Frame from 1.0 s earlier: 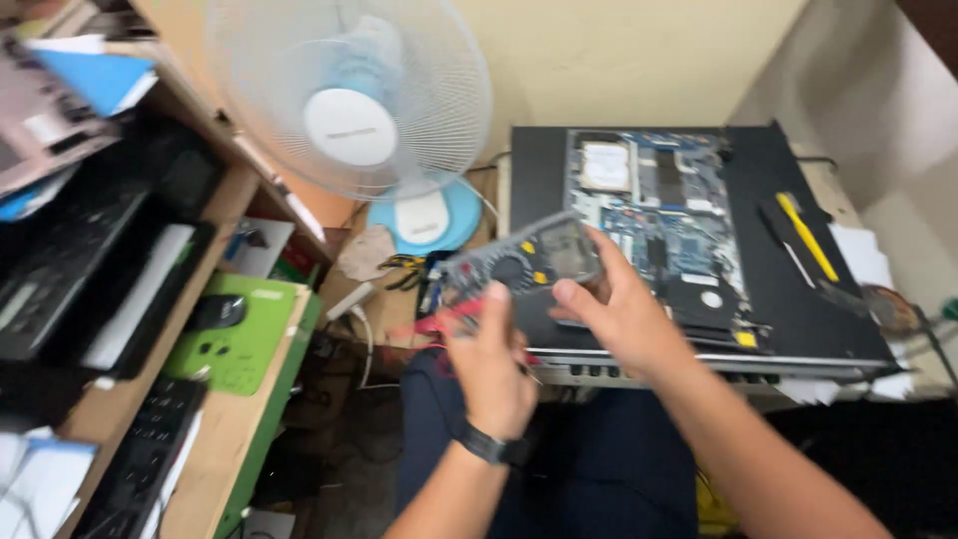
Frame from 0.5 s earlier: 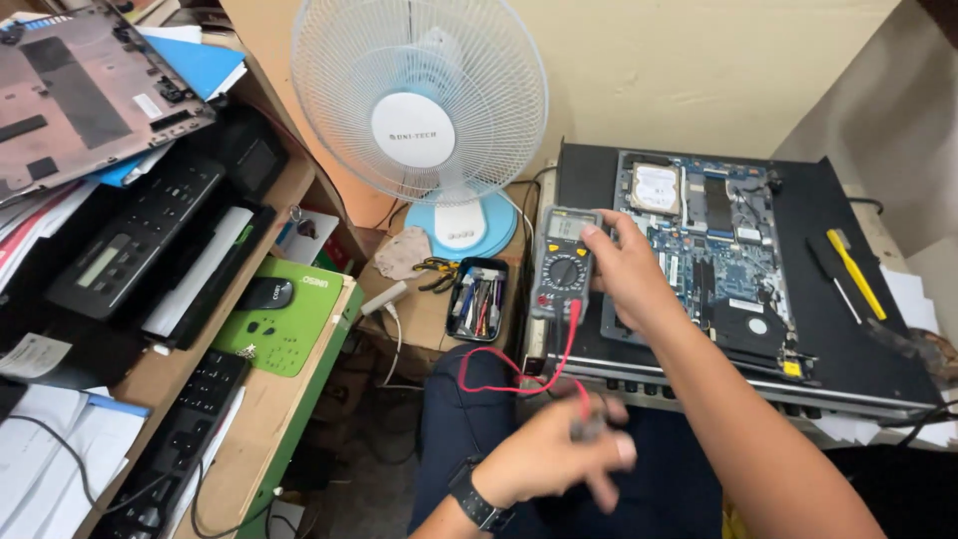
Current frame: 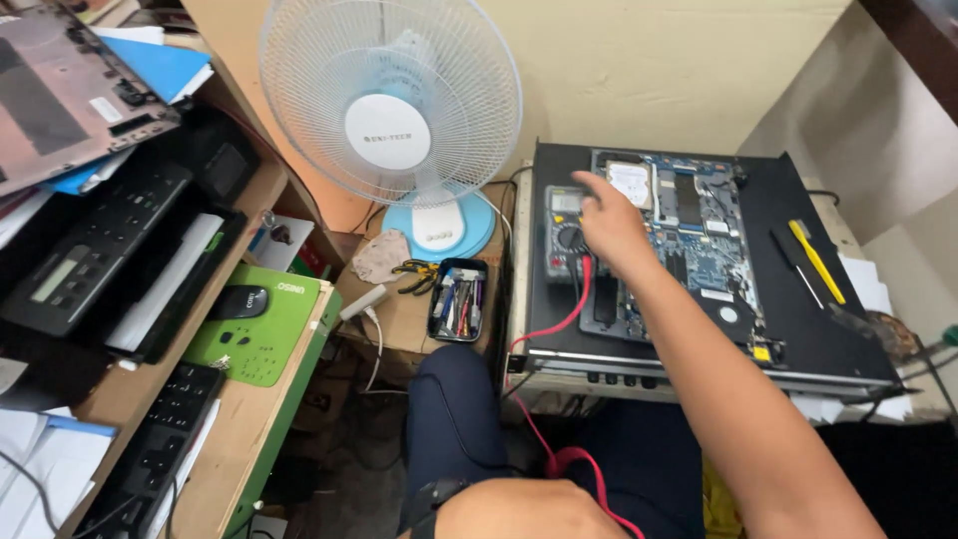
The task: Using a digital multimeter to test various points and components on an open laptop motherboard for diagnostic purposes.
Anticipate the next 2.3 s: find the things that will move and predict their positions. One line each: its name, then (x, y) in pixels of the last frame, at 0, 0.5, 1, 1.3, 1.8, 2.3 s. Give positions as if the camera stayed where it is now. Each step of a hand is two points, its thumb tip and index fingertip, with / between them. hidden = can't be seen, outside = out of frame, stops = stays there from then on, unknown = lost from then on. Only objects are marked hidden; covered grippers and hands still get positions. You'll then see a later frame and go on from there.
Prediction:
red and black test probes with leads: (576, 467) (582, 450) (577, 425) (668, 443) (801, 529) outside
left hand: outside (617, 466)/(628, 488) (563, 386)/(584, 381) (699, 447)/(681, 436) outside (765, 477)/(816, 472)
right hand: (592, 199)/(578, 175) (578, 196)/(563, 183) (639, 397)/(619, 380) (693, 480)/(687, 432) (791, 483)/(788, 468) (776, 511)/(768, 486)

